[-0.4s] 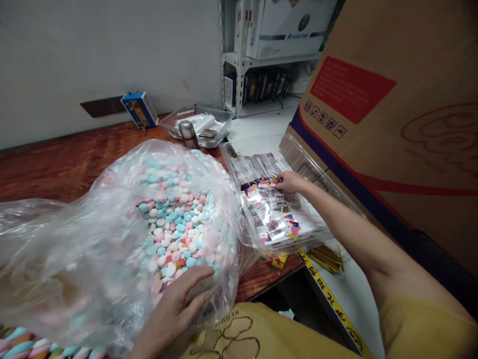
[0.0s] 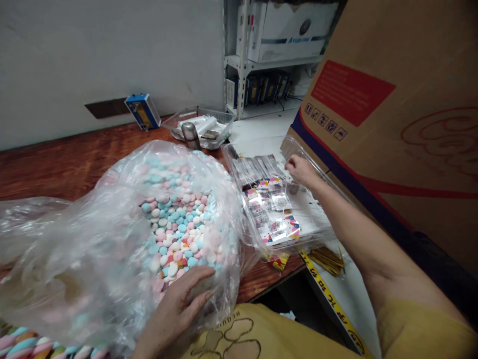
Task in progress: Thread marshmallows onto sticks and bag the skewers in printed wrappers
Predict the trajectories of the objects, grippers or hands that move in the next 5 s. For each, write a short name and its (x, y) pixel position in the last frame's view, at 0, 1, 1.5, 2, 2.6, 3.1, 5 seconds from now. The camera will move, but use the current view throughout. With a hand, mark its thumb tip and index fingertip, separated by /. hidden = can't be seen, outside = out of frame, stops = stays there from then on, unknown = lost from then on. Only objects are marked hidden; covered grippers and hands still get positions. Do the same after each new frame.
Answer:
bunch of printed wrappers: (269, 205) (264, 199) (264, 199) (269, 208) (268, 199) (297, 156) (80, 309)
left hand: (207, 291)/(214, 274) (207, 288)/(213, 272) (207, 286)/(214, 271) (208, 286)/(214, 271) (209, 287)/(215, 272) (207, 291)/(214, 277) (162, 294)/(146, 276)
right hand: (287, 166)/(285, 167) (250, 208)/(258, 199) (253, 218)/(256, 216) (259, 205)/(259, 196) (263, 186)/(263, 186) (302, 138)/(307, 134) (146, 243)/(144, 248)

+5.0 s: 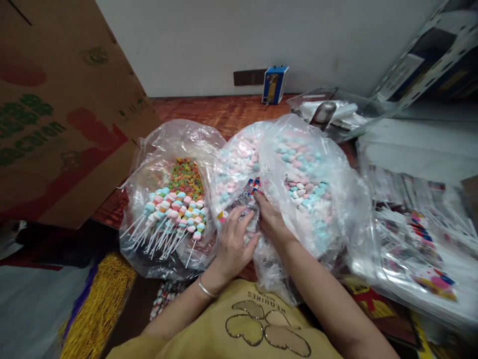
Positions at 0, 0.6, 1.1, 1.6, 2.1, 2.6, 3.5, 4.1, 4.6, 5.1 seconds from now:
bunch of printed wrappers: (240, 201) (257, 204) (258, 207) (266, 208) stops
single printed wrapper: hidden hidden hidden (290, 201) (250, 215) (241, 224) (245, 222) (239, 225) (235, 219) (239, 224)
left hand: (256, 233)/(254, 212) (260, 236)/(272, 221) (261, 240)/(271, 228) (265, 230)/(265, 229) (259, 217)/(255, 220) (250, 222)/(243, 224) (250, 218)/(246, 225) (235, 212)/(236, 222) (243, 214)/(239, 221) (239, 209)/(240, 218)
right hand: (253, 190)/(246, 193) (307, 177)/(315, 172) (282, 206)/(279, 195) (303, 193)/(305, 190) (262, 224)/(264, 224) (254, 233)/(259, 243) (256, 225)/(264, 240) (247, 238)/(250, 226) (251, 232)/(247, 230) (248, 241)/(242, 236)

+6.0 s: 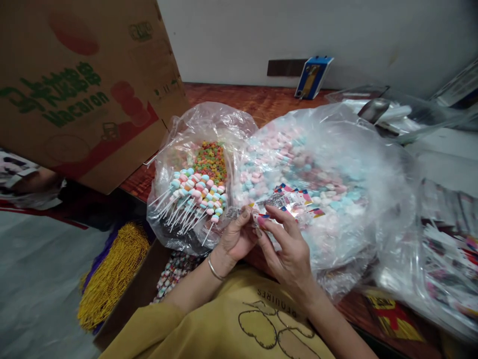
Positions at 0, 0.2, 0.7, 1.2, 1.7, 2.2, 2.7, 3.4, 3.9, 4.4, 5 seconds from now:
single printed wrapper: (252, 217) (245, 216) (228, 217) (130, 238) (189, 210) (233, 203) (242, 200) (246, 195) (262, 193) (265, 184) (267, 188)
marshmallow skewer: hidden hidden hidden (194, 193) (248, 203) (272, 221) (282, 224) (282, 220) stops
left hand: (250, 212)/(249, 211) (241, 212)/(241, 214) (218, 211)/(221, 213) (115, 235)/(127, 239) (176, 203)/(181, 208) (230, 195)/(225, 199) (248, 195)/(240, 197) (261, 193)/(255, 195) (271, 182)/(270, 186) (275, 183)/(275, 176) (279, 179)/(283, 185)
right hand: (262, 231)/(257, 222) (257, 237)/(252, 227) (241, 232)/(234, 221) (181, 207)/(189, 216) (256, 232)/(251, 229) (305, 250)/(290, 240) (324, 255)/(309, 241) (316, 250)/(309, 246) (291, 246)/(289, 249) (299, 238)/(290, 249) (298, 238)/(288, 251)

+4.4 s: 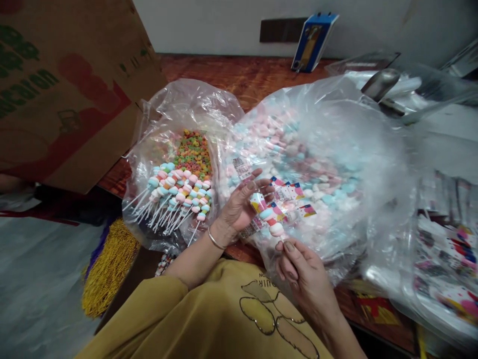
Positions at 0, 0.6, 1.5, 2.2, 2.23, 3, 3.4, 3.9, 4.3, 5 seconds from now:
single printed wrapper: (249, 183) (252, 187) (251, 184) (256, 187) (256, 187) (271, 186) (267, 184) (264, 185) (272, 185) (273, 186)
marshmallow skewer: (267, 215) (268, 216) (268, 210) (270, 210) (270, 210) (277, 206) (274, 203) (271, 201) (277, 197) (276, 199)
left hand: (259, 183)/(261, 173) (264, 178)/(270, 183) (265, 171)/(264, 171) (275, 170)/(272, 176) (276, 170)/(272, 176) (295, 183)/(289, 184) (287, 181)/(292, 182) (279, 171)/(275, 170) (285, 178)/(284, 178) (291, 175)/(286, 180)
right hand: (285, 242)/(276, 250) (284, 240)/(275, 252) (275, 239)/(275, 234) (274, 240)/(272, 233) (274, 240)/(272, 233) (280, 236)/(278, 232) (284, 237)/(275, 242) (281, 236)/(276, 238) (286, 225)/(276, 232) (284, 232)/(279, 227)

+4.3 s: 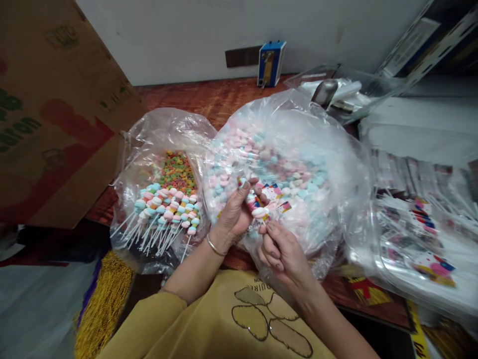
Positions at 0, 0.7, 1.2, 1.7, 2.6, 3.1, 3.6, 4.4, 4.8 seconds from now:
single printed wrapper: (246, 189) (247, 191) (249, 188) (250, 186) (241, 190) (258, 180) (263, 190) (291, 228) (299, 240)
marshmallow skewer: (252, 199) (253, 202) (254, 199) (254, 197) (245, 198) (260, 183) (264, 191) (291, 230) (299, 243)
left hand: (255, 182)/(256, 181) (259, 178)/(258, 183) (259, 180)/(260, 186) (258, 183)/(266, 189) (258, 177)/(255, 181) (271, 202)/(279, 206) (275, 213)/(279, 210) (301, 257)/(300, 249) (320, 289)/(316, 297)
right hand: (265, 223)/(258, 232) (266, 231)/(262, 228) (262, 226)/(263, 222) (266, 220)/(262, 230) (260, 232)/(256, 230) (271, 224)/(265, 230) (276, 231)/(268, 240) (310, 259)/(297, 260) (340, 283)/(335, 295)

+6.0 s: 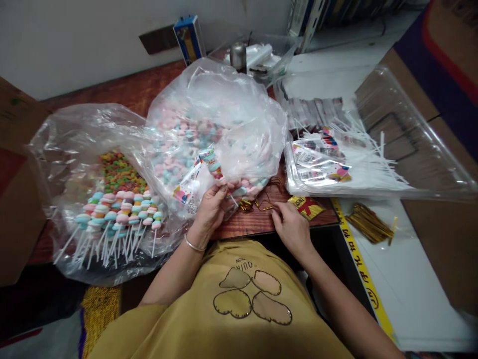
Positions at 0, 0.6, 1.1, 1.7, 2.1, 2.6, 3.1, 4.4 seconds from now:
single printed wrapper: (214, 167) (237, 181) (255, 191) (265, 200) (267, 203) (278, 193) (277, 195) (277, 189)
marshmallow skewer: (215, 169) (237, 183) (256, 192) (265, 200) (267, 203) (276, 194) (276, 196) (276, 191)
gold twist tie: (267, 208) (263, 206) (261, 211) (263, 214) (262, 216) (257, 203) (256, 198) (259, 209)
left hand: (230, 186)/(229, 187) (246, 202)/(246, 204) (256, 210)/(257, 218) (258, 212)/(260, 220) (254, 210)/(260, 213) (256, 207)/(262, 215) (258, 203)/(254, 217) (263, 204)/(254, 219)
right hand: (275, 210)/(270, 207) (271, 209)/(266, 205) (271, 208)/(263, 218) (277, 203)/(267, 219) (269, 214)/(269, 223) (257, 214)/(257, 219) (258, 212)/(262, 215) (262, 215)/(257, 216)

